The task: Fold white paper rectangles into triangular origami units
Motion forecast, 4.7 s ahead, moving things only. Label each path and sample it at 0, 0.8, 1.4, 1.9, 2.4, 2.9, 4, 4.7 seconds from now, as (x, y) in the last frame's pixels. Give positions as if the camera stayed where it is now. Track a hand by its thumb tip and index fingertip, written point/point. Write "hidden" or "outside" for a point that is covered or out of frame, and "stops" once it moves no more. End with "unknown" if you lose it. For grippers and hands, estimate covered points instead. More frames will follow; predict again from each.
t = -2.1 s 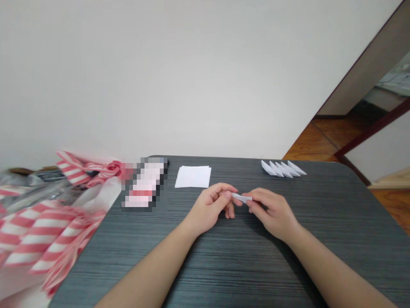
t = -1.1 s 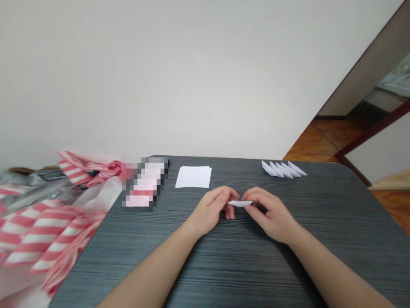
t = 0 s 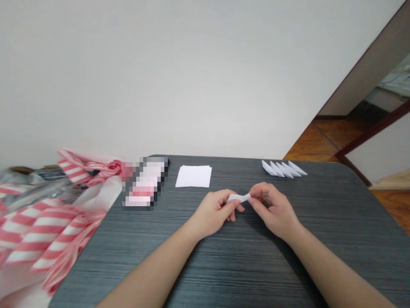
left hand: (241, 201)/(243, 208) (240, 198)/(241, 201) (239, 197)/(240, 202) (239, 196)/(240, 200) (238, 196)/(240, 200) (238, 200)/(245, 201) stops
right hand: (251, 200)/(251, 197) (254, 199)/(248, 197) (254, 199)/(245, 195) (253, 199)/(244, 191) (253, 201)/(244, 196) (250, 202)/(246, 200) stops

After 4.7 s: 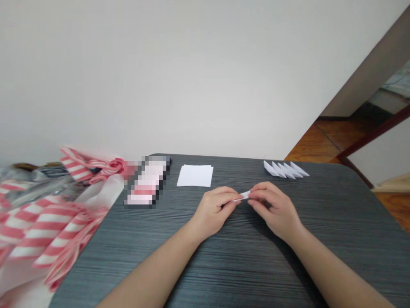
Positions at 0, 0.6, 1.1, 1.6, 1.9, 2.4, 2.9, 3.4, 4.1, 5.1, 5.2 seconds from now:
small folded white paper: (243, 197) (243, 198) (244, 198) (244, 198) (244, 199) (245, 198) (244, 197) (240, 201) (237, 204) (234, 219) (234, 218)
left hand: (239, 201)/(248, 202) (241, 202)/(247, 204) (241, 203)/(246, 204) (241, 203)/(246, 203) (242, 204)/(247, 205) (242, 203)/(247, 204) (241, 201)/(244, 205) (242, 205)/(244, 200) (244, 204)/(243, 211) (245, 205)/(241, 216) (244, 204)/(240, 214)
right hand: (252, 201)/(248, 200) (251, 200)/(248, 202) (251, 199)/(249, 202) (253, 198)/(250, 203) (252, 199)/(248, 204) (255, 197)/(251, 202) (250, 200)/(249, 200) (248, 203)/(248, 207) (250, 205)/(244, 208) (250, 210)/(242, 217) (251, 208)/(243, 211)

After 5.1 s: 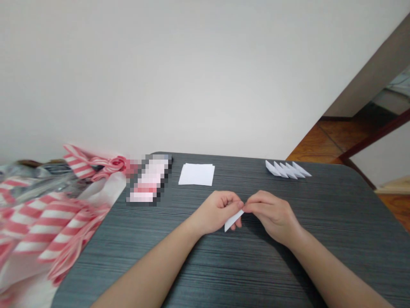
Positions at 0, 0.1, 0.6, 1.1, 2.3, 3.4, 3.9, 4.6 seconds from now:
small folded white paper: (234, 217) (235, 216) (236, 217) (240, 208) (242, 201) (246, 193) stops
left hand: (246, 203)/(241, 214) (245, 202)/(241, 213) (246, 208)/(243, 215) (244, 202)/(242, 211) (244, 201)/(240, 214) (239, 196)/(239, 206) (239, 195)/(237, 206) (239, 196)/(236, 206)
right hand: (251, 208)/(243, 216) (252, 206)/(244, 209) (247, 207)/(251, 221) (251, 204)/(253, 214) (252, 202)/(256, 213) (258, 195)/(259, 208) (257, 197)/(260, 209) (259, 195)/(263, 208)

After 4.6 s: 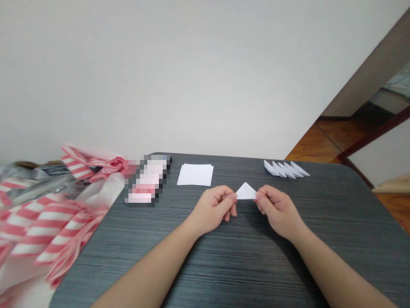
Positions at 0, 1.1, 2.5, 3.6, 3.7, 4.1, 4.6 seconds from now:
small folded white paper: (246, 192) (246, 192) (244, 203) stops
left hand: (237, 196)/(234, 206) (235, 193)/(237, 207) (248, 214)/(247, 204) (246, 209)/(243, 199) stops
right hand: (257, 195)/(261, 207) (257, 194)/(261, 207) (251, 198)/(250, 207) (247, 208)/(243, 197) stops

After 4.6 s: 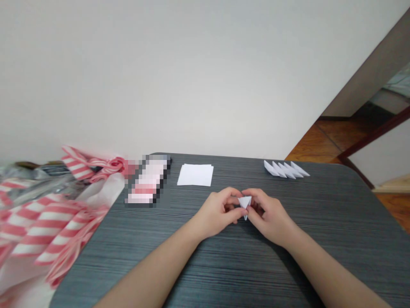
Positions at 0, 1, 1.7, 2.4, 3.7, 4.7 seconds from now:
left hand: (247, 213)/(243, 203) (243, 201)/(244, 193) (243, 202)/(242, 192) (244, 202)/(243, 203) (242, 204)/(240, 213) (242, 204)/(239, 220)
right hand: (247, 209)/(242, 198) (251, 203)/(245, 198) (248, 205)/(244, 192) (244, 207)/(249, 215) (242, 214)/(245, 225) (246, 203)/(250, 217)

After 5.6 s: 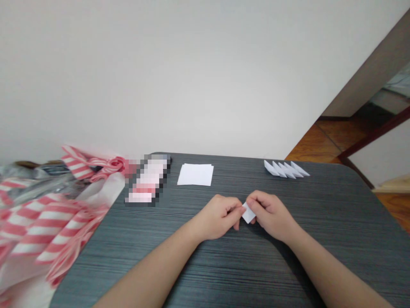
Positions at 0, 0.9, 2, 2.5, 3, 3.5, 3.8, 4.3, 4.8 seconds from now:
small folded white paper: (248, 212) (247, 202) stops
left hand: (245, 210)/(239, 227) (242, 204)/(239, 218) (241, 201)/(238, 216) (239, 200)/(239, 211) (237, 198)/(240, 196) (238, 200)/(242, 200) (243, 203)/(246, 201) stops
right hand: (247, 203)/(248, 214) (244, 207)/(250, 219) (245, 207)/(250, 219) (248, 203)/(249, 211) (248, 209)/(246, 203) (248, 207)/(245, 208) (249, 203)/(249, 206) (249, 202)/(248, 200) (248, 202)/(248, 208)

